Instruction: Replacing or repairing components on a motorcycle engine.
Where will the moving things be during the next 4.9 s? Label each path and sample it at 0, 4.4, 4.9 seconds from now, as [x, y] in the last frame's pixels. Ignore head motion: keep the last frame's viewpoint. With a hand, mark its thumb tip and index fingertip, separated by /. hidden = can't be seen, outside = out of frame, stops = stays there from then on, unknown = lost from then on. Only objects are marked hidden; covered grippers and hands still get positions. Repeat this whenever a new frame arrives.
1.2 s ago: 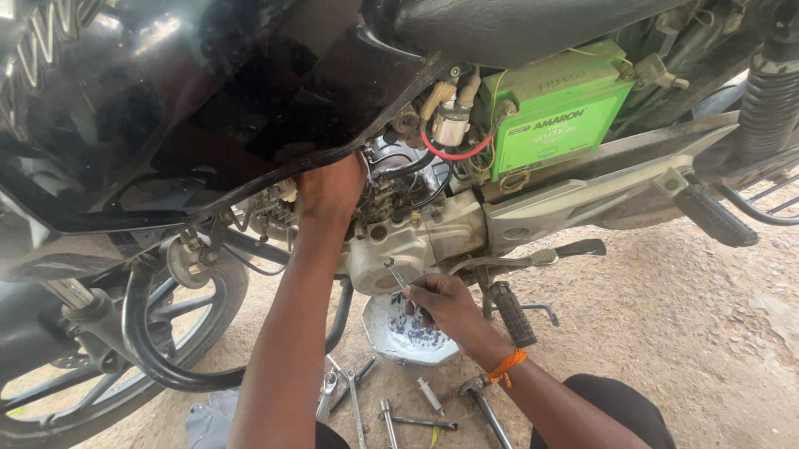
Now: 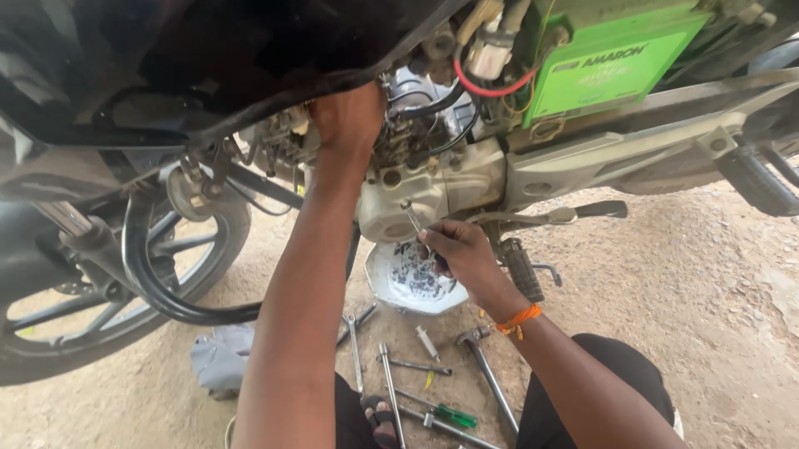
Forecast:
small silver spanner: [415, 223] [395, 327] [396, 327]
left hand: [368, 79]/[364, 66] [200, 154]/[201, 139] unknown
right hand: [425, 234]/[421, 245] [388, 333]/[385, 325] [348, 341]/[346, 337]

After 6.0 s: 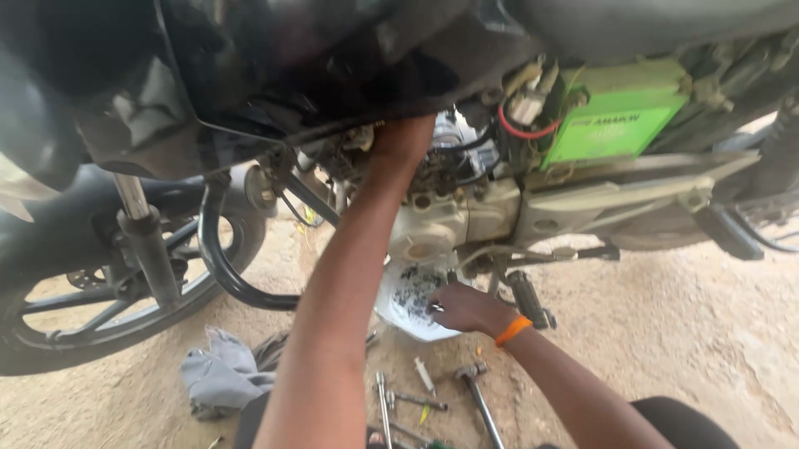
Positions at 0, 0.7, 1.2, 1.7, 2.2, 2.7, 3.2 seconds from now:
left hand: [431, 96]/[421, 72] [419, 101]/[417, 86] [440, 95]/[442, 84] [455, 73]/[448, 66] [443, 88]/[437, 84] [441, 84]/[434, 80] [450, 79]/[448, 70]
right hand: [438, 318]/[434, 310] [451, 336]/[450, 333] [459, 328]/[451, 325] [467, 327]/[461, 318] [471, 326]/[463, 315] stops

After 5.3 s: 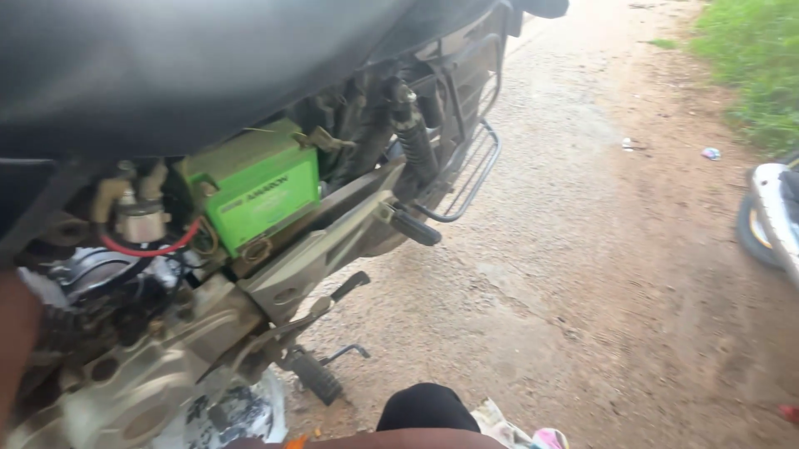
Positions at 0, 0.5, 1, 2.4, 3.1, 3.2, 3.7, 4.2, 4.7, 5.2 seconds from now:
small silver spanner: hidden hidden hidden hidden outside outside outside [142, 438] [148, 430] [146, 430]

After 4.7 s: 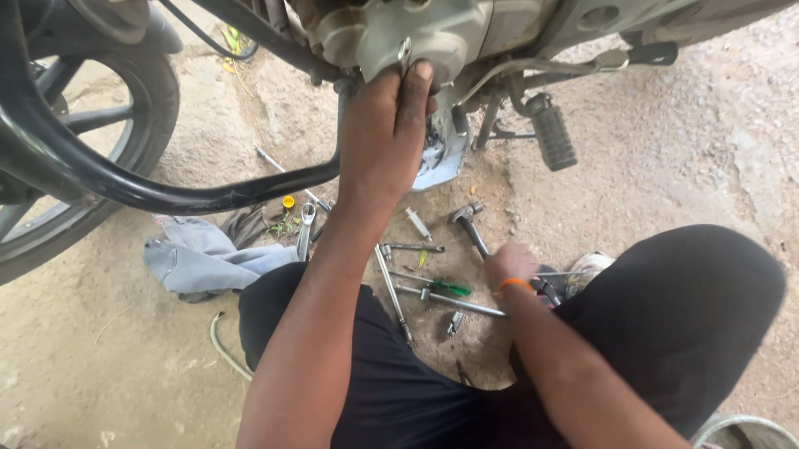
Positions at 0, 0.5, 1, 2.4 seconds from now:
small silver spanner: [403, 60] [425, 44] [407, 40] [496, 147]
metal-handled hammer: [476, 236] [476, 236] [483, 235] [579, 94]
left hand: [423, 66]/[430, 93] [446, 54]/[454, 84] [432, 53]/[441, 92] [489, 160]/[474, 141]
right hand: [484, 256]/[504, 257] [523, 272]/[522, 269] [480, 256]/[492, 252] [507, 171]/[515, 154]

